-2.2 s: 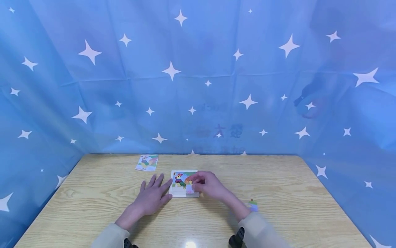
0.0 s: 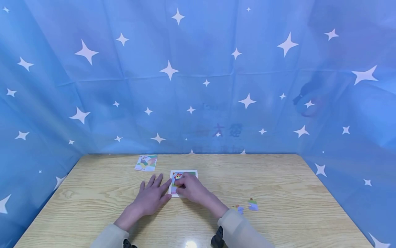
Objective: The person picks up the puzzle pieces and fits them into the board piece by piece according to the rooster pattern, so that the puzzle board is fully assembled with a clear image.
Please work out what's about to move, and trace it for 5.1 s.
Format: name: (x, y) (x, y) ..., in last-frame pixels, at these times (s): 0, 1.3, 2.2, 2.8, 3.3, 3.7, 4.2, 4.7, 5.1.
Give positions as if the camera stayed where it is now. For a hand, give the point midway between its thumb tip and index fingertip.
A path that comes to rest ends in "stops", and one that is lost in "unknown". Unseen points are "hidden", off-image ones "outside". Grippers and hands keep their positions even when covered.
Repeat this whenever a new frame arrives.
right hand: (180, 188) (186, 185) (234, 198) (242, 208) (243, 210) (243, 211) (243, 210) (243, 210) (240, 207)

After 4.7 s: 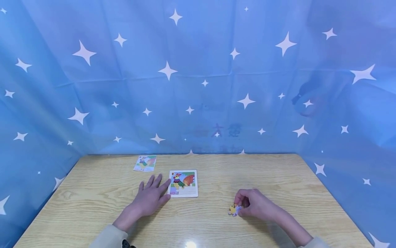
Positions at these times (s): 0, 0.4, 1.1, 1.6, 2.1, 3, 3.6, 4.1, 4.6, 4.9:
yellow and lilac puzzle piece: (235, 210) (233, 204) (208, 193) (189, 188) (183, 189) stops
right hand: (242, 210) (239, 207) (215, 193) (196, 187) (189, 188) stops

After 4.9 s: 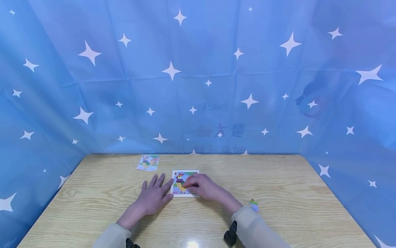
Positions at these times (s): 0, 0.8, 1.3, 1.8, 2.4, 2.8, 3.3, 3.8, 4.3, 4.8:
right hand: (189, 188) (189, 190) (189, 191) (193, 189) (232, 196) (252, 203) (260, 205) (258, 205) (259, 206) (256, 200)

